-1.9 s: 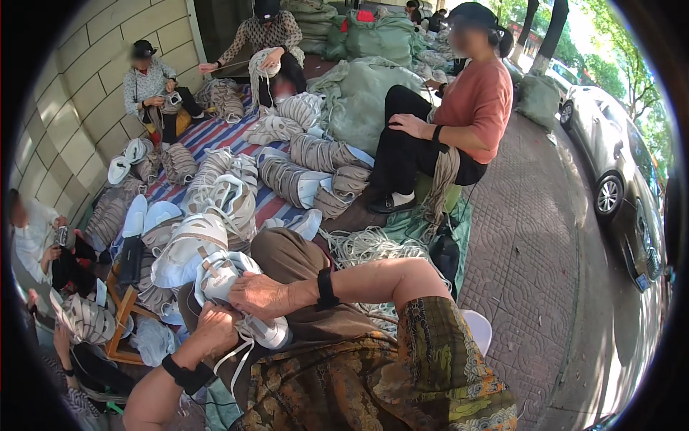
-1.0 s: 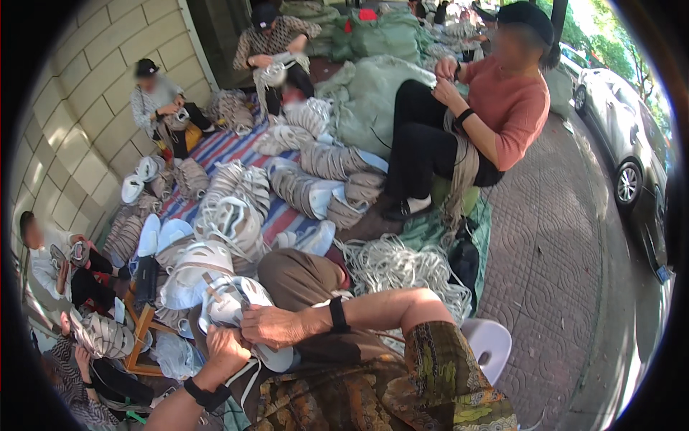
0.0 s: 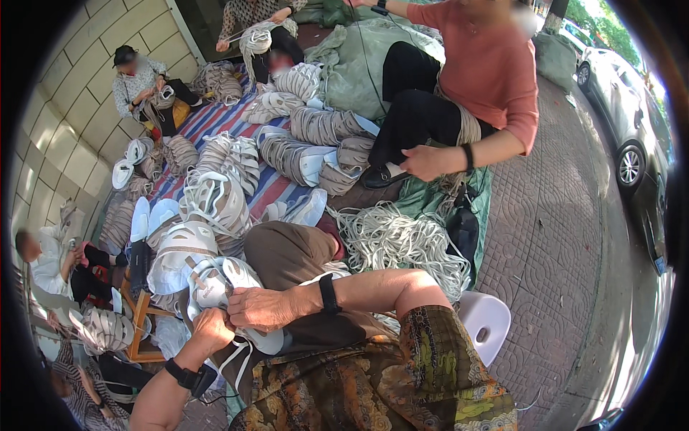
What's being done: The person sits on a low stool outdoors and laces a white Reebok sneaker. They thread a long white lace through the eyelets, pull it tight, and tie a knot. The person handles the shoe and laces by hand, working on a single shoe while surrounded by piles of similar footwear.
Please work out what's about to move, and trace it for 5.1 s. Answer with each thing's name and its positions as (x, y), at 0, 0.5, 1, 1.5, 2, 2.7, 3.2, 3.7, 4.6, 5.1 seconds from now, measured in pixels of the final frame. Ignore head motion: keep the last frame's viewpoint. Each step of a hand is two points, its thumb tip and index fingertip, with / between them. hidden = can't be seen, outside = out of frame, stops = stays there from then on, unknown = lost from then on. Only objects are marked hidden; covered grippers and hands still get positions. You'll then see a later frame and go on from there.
white and tan Reebok sneaker: (234, 300) (234, 299) (235, 299) (223, 301) (221, 306) (222, 304) (221, 308) (221, 328) (199, 352) (206, 331)
long white shoelace: (240, 345) (239, 343) (236, 337) (238, 336) (236, 338) (236, 335) (227, 316) (221, 347) (234, 333) (216, 332)
left hand: (233, 322)/(229, 325) (229, 323)/(225, 321) (212, 310)/(215, 315) (225, 304)/(226, 307) (226, 307)/(227, 308) (236, 309)/(234, 310) (244, 321)/(250, 322) (50, 285)/(57, 280) (155, 291)/(156, 284) (269, 352)/(269, 335)
right hand: (250, 330)/(244, 323) (250, 329)/(241, 324) (243, 328)/(239, 318) (238, 316)/(231, 305) (234, 312)/(229, 306) (235, 308)/(235, 301) (228, 294)/(226, 289) (239, 299)/(232, 295) (208, 315)/(226, 324) (178, 307)/(197, 315)

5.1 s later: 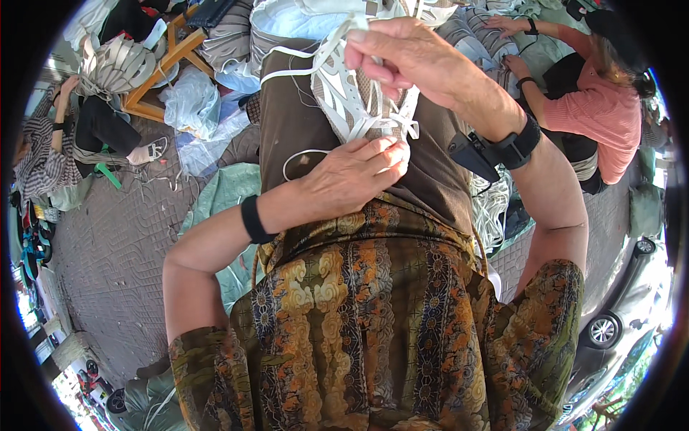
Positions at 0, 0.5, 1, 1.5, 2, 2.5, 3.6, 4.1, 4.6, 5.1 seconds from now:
white and tan Reebok sneaker: (366, 95) (371, 100) (380, 98) (390, 97) (390, 93) (386, 102) (383, 105) (383, 105) (383, 105) (373, 97)
long white shoelace: (371, 108) (383, 126) (413, 79) (405, 79) (401, 95) (396, 109) (391, 111) (383, 110) (385, 118) (396, 120)
left hand: (375, 177)/(401, 160) (377, 174)/(396, 160) (393, 125)/(391, 114) (382, 131)/(389, 120) (424, 166)/(422, 160) (359, 145)/(362, 131) (356, 203)/(378, 187) (354, 154)/(356, 137) (323, 148)/(319, 148) (373, 181)/(397, 163)

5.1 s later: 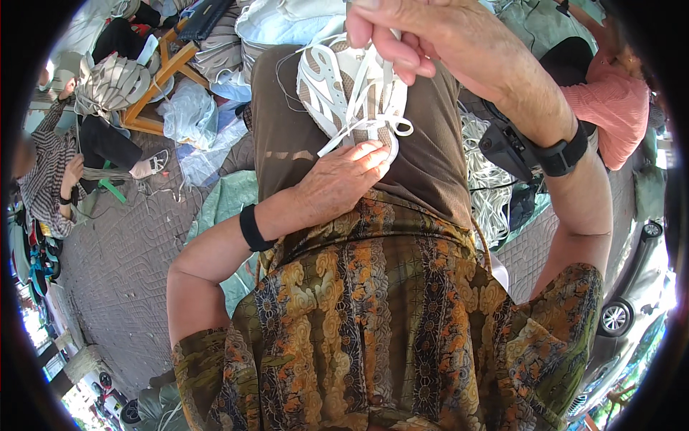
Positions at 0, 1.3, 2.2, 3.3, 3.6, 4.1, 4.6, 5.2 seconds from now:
long white shoelace: (368, 112) (374, 92) (368, 106) (355, 106) (359, 107) (366, 110) stops
left hand: (365, 179)/(389, 160) (349, 157)/(357, 156) (181, 92)/(192, 92) (339, 133)/(340, 110) (342, 133)/(342, 113) (334, 129)/(337, 111) (305, 117)/(309, 107) (283, 111)/(288, 107)

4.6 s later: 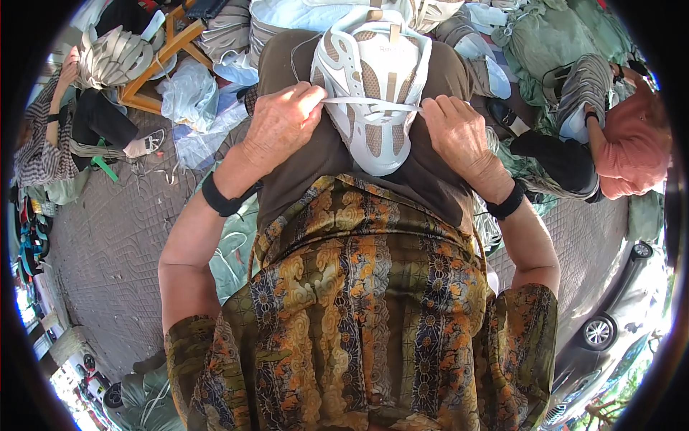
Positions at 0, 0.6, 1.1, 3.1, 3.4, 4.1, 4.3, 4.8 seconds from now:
long white shoelace: (377, 106) (379, 106) (386, 106) (382, 110) (355, 110) (380, 108) stops
left hand: (314, 105)/(319, 96) (290, 97)/(297, 94) (238, 81)/(246, 68) (123, 250)/(124, 249) (120, 275)/(118, 274) (195, 136)/(194, 130) (297, 109)/(296, 103) (337, 106)/(342, 96)
right hand: (434, 116)/(433, 114) (463, 115)/(461, 111) (524, 97)/(522, 92) (609, 238)/(613, 236) (572, 166)/(572, 152) (427, 107)/(422, 102) (428, 111)/(424, 106) (424, 103)/(422, 100)

